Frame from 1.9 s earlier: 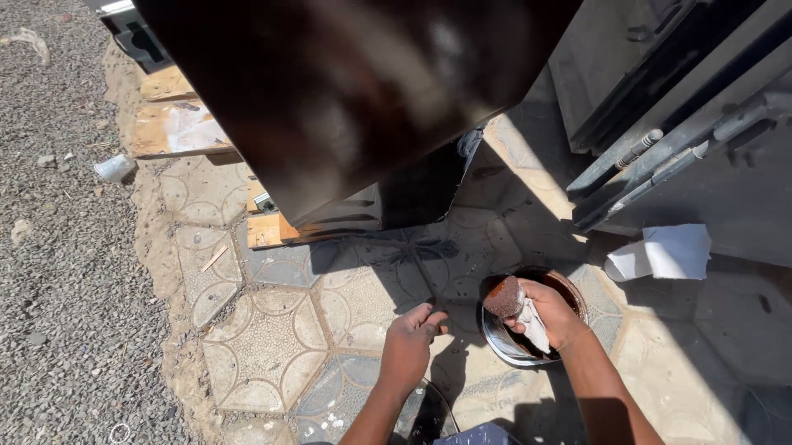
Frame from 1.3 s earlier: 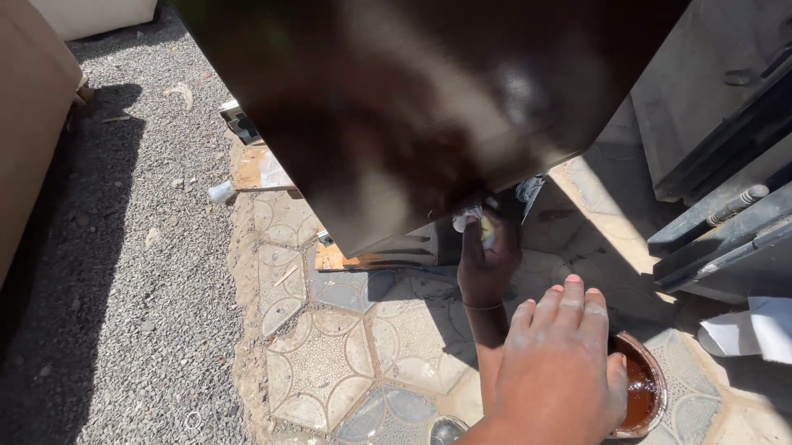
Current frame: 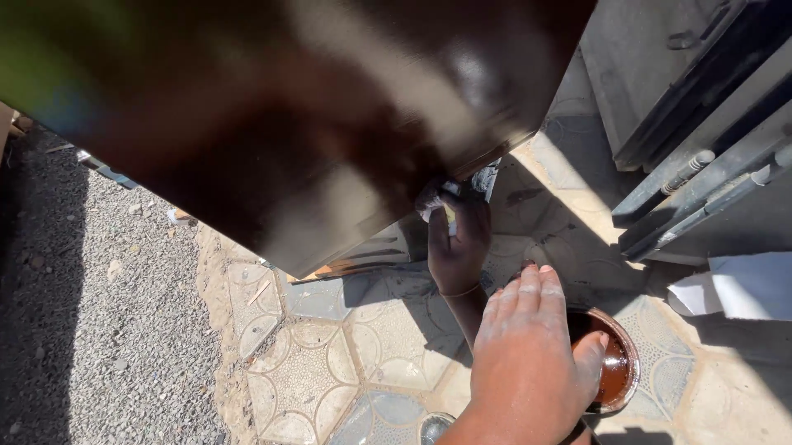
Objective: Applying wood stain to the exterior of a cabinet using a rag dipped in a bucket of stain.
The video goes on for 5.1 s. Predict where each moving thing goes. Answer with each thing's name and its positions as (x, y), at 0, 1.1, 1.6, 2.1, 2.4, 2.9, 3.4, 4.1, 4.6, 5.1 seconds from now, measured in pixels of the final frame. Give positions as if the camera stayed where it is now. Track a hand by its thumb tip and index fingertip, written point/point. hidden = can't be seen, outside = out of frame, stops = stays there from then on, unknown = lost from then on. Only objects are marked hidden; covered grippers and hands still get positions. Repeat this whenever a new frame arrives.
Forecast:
stain-soaked white rag pad: (437, 205) (359, 233) (568, 118) (226, 347) (441, 323) (560, 345) (560, 349) (574, 354) (572, 347) (471, 209)
left hand: (598, 336)/(545, 269) (587, 322)/(522, 256) (597, 330)/(535, 260) (673, 345)/(595, 267) (537, 279)/(525, 255) (530, 309)/(524, 309) (520, 303)/(526, 306) (519, 307)/(527, 308) (505, 299)/(511, 300) (701, 338)/(659, 288)
right hand: (442, 207)/(440, 195) (361, 238)/(356, 224) (582, 116)/(589, 111) (232, 358)/(226, 343) (463, 339)/(456, 323) (567, 342)/(574, 352) (574, 337)/(578, 348) (571, 349)/(567, 349) (570, 343)/(570, 343) (484, 198)/(484, 192)

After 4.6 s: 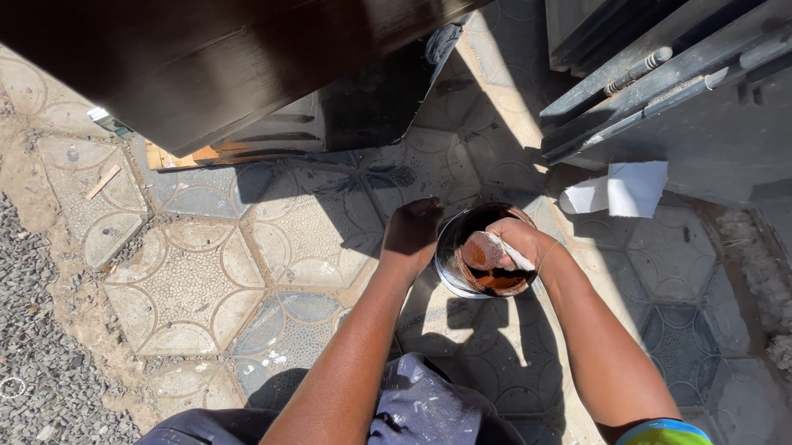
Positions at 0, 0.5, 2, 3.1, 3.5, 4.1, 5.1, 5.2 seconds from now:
stain-soaked white rag pad: (489, 251) (433, 97) (358, 37) outside outside outside (105, 80) (191, 167)
left hand: (442, 207)/(445, 207) outside/(701, 215) (644, 245)/(553, 170) (617, 232)/(548, 169) (654, 225)/(561, 151) (637, 242)/(561, 168) (772, 323)/(626, 153) (767, 330)/(625, 150)
right hand: (488, 247)/(487, 248) (453, 83)/(452, 75) (364, 33)/(373, 28) outside (3, 203)/outside outside (138, 102)/(100, 91) (210, 200)/(201, 194)

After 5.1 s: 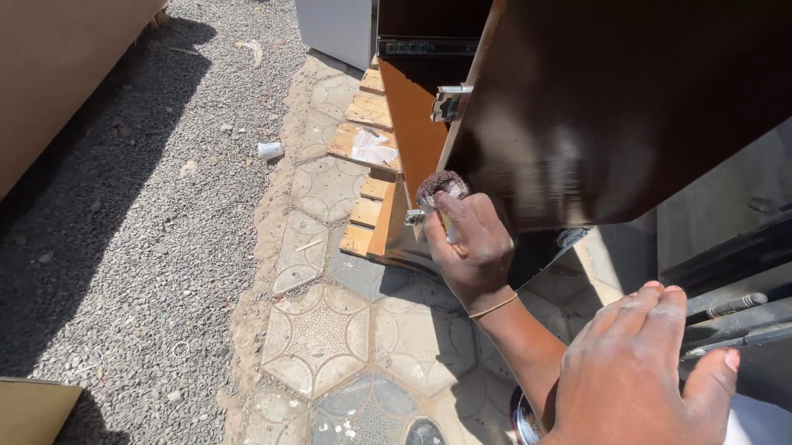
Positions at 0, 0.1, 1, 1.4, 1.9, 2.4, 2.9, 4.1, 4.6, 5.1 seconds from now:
stain-soaked white rag pad: (441, 198) (411, 245) (580, 392) (568, 421) (556, 434) (575, 427) (666, 244) (554, 423) (570, 430) (561, 430)
left hand: (727, 356)/(674, 291) (722, 355)/(671, 287) (497, 337)/(511, 338) (515, 394)/(517, 412) (509, 376)/(527, 419) (536, 375)/(533, 398) (564, 358)/(559, 331) (536, 394)/(537, 386) (538, 402)/(543, 403) (535, 405)/(543, 405)
right hand: (442, 208)/(440, 201) (408, 266)/(409, 260) (581, 393)/(564, 382) (584, 425)/(580, 420) (567, 444)/(571, 435) (588, 431)/(584, 426) (665, 249)/(680, 244) (556, 420)/(565, 431) (577, 422)/(570, 423) (569, 424)/(563, 423)

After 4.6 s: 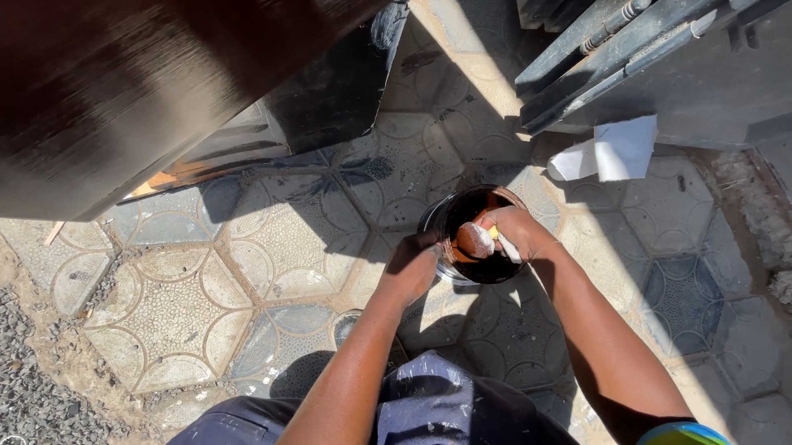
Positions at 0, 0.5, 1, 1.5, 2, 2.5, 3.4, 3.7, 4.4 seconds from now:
stain-soaked white rag pad: (479, 240) (472, 245) (483, 245) (476, 247) (466, 234) (465, 241) (471, 238) (462, 236) (477, 247)
left hand: (439, 249)/(445, 241) (439, 250)/(447, 240) (438, 261)/(442, 250) (433, 265)/(439, 251) (447, 245)/(450, 231) (445, 247)/(452, 235) (441, 261)/(451, 246) stops
right hand: (482, 230)/(477, 232) (476, 236)/(471, 237) (483, 243)/(480, 248) (484, 240)/(480, 238) (468, 235)/(474, 232) (475, 233)/(476, 242) (477, 228)/(475, 231) (469, 238)/(478, 251) (483, 243)/(477, 240)

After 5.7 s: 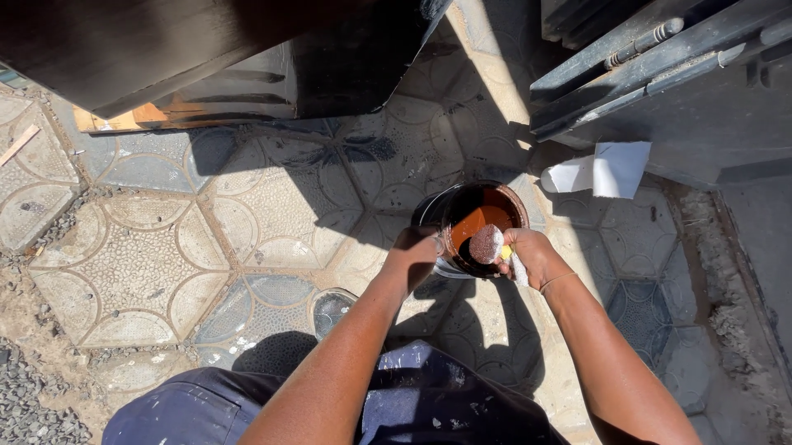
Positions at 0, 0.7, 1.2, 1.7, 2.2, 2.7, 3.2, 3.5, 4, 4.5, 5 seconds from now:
stain-soaked white rag pad: (493, 246) (461, 226) (456, 230) (481, 240) (485, 245) (508, 244) (469, 233) (491, 227) (406, 99) outside outside
left hand: (438, 261)/(439, 253) (436, 256)/(440, 249) (442, 248)/(442, 242) (457, 255)/(449, 238) (450, 264)/(444, 266) (428, 255)/(428, 231) (427, 265)/(426, 237) (398, 253)/(398, 235) (718, 154)/(682, 77) outside outside
right hand: (500, 243)/(499, 248) (464, 229)/(470, 230) (466, 231)/(473, 238) (487, 232)/(482, 229) (482, 237)/(482, 238) (492, 242)/(491, 241) (465, 222)/(469, 225) (484, 214)/(472, 214) (422, 131)/(400, 107) outside outside

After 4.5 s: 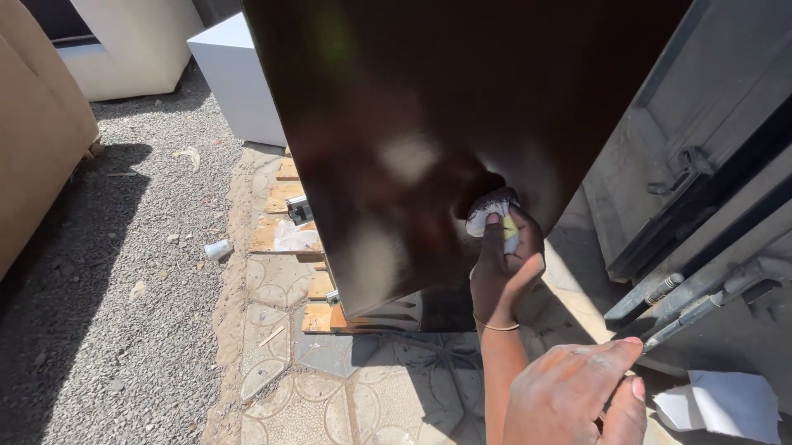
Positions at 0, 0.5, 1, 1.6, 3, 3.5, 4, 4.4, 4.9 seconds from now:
stain-soaked white rag pad: (493, 215) (429, 237) (549, 202) (455, 231) (564, 175) (534, 180) (285, 293) (335, 298) (389, 348)
left hand: (633, 383)/(633, 340) (655, 386)/(628, 323) (631, 374)/(602, 316) (611, 371)/(586, 315) (633, 375)/(608, 319) (633, 386)/(621, 338) outside outside (283, 419)/(297, 374)
right hand: (498, 221)/(506, 211) (432, 243)/(433, 232) (555, 201)/(561, 195) (458, 234)/(456, 223) (569, 178)/(572, 167) (538, 180)/(549, 175) (290, 307)/(295, 283) (346, 307)/(338, 305) (387, 350)/(391, 322)

